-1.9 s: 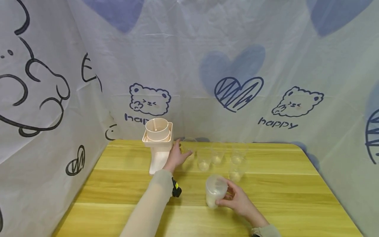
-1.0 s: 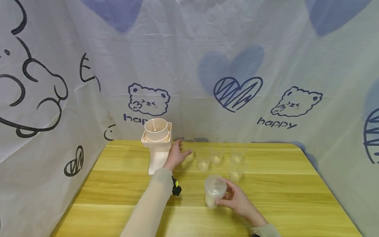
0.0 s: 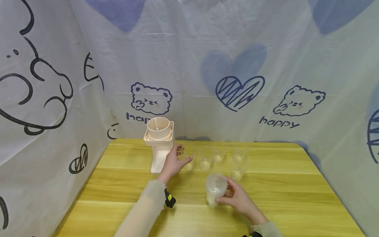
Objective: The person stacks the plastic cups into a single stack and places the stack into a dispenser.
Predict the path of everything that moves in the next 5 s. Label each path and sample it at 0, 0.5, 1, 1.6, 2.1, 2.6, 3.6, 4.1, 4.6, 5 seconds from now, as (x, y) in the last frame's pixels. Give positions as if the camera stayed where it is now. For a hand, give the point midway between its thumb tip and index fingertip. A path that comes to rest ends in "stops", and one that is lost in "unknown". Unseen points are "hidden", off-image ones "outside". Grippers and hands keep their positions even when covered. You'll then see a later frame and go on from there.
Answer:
clear plastic cup: (187, 157) (187, 160) (192, 158) (205, 159) (213, 167) (216, 174) (216, 181) stops
left hand: (187, 149) (186, 151) (191, 151) (200, 152) (211, 160) (213, 166) (211, 174) (210, 176) stops

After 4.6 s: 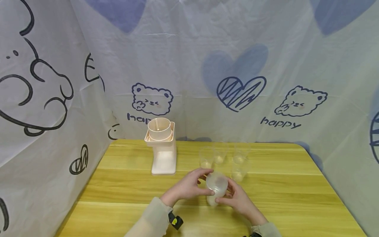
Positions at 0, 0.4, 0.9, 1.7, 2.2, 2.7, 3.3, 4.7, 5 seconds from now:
clear plastic cup: (206, 159) (206, 159) (206, 159) (206, 159) (206, 159) (206, 159) (206, 159) (203, 153) (204, 152)
left hand: (211, 178) (209, 176) (200, 163) (199, 154) (199, 153) (201, 152) (204, 152) (201, 146) (201, 146)

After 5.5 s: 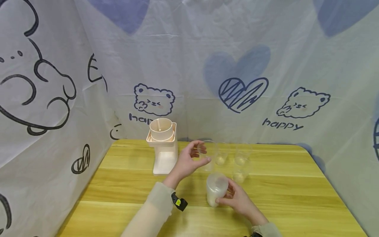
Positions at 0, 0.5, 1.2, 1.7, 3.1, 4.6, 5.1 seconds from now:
stack of clear plastic cups: (217, 190) (215, 189) (213, 186) (211, 184) stops
clear plastic cup: (207, 156) (206, 159) (209, 165) (211, 165) (213, 175) (213, 177) hidden
left hand: (205, 150) (203, 153) (207, 158) (207, 157) (208, 169) (207, 174) (209, 173)
right hand: (214, 184) (213, 183) (211, 180) (210, 177) (210, 177) (214, 176) (223, 178)

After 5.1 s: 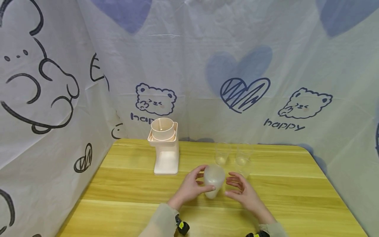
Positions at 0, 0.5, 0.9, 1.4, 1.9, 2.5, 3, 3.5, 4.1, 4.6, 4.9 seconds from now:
clear plastic cup: (242, 171) (242, 171) (242, 171) (242, 171) (242, 171) (241, 172) (241, 172) (241, 172) (240, 167) (238, 161) (236, 158)
right hand: (224, 178) (240, 170) (250, 164) (248, 162) (243, 162) (241, 162) (241, 161) (241, 161) (241, 157) (240, 151) (238, 150)

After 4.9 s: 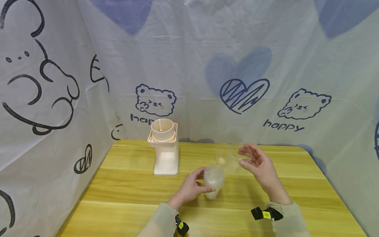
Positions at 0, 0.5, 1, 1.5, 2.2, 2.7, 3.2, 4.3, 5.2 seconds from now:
clear plastic cup: (236, 159) (226, 160) (221, 163) (218, 167) (216, 173) (215, 175) (215, 176) hidden hidden
right hand: (238, 150) (229, 152) (221, 157) (219, 161) (217, 166) (216, 168) (215, 169) (227, 158) (222, 154)

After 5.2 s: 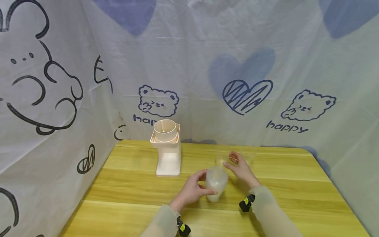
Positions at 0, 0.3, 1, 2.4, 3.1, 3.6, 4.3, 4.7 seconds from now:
clear plastic cup: (223, 157) (223, 157) (222, 156) (222, 151) (228, 144) (228, 149) (226, 157) (224, 162)
right hand: (225, 155) (223, 152) (220, 149) (220, 146) (228, 140) (228, 144) (225, 151) (223, 156)

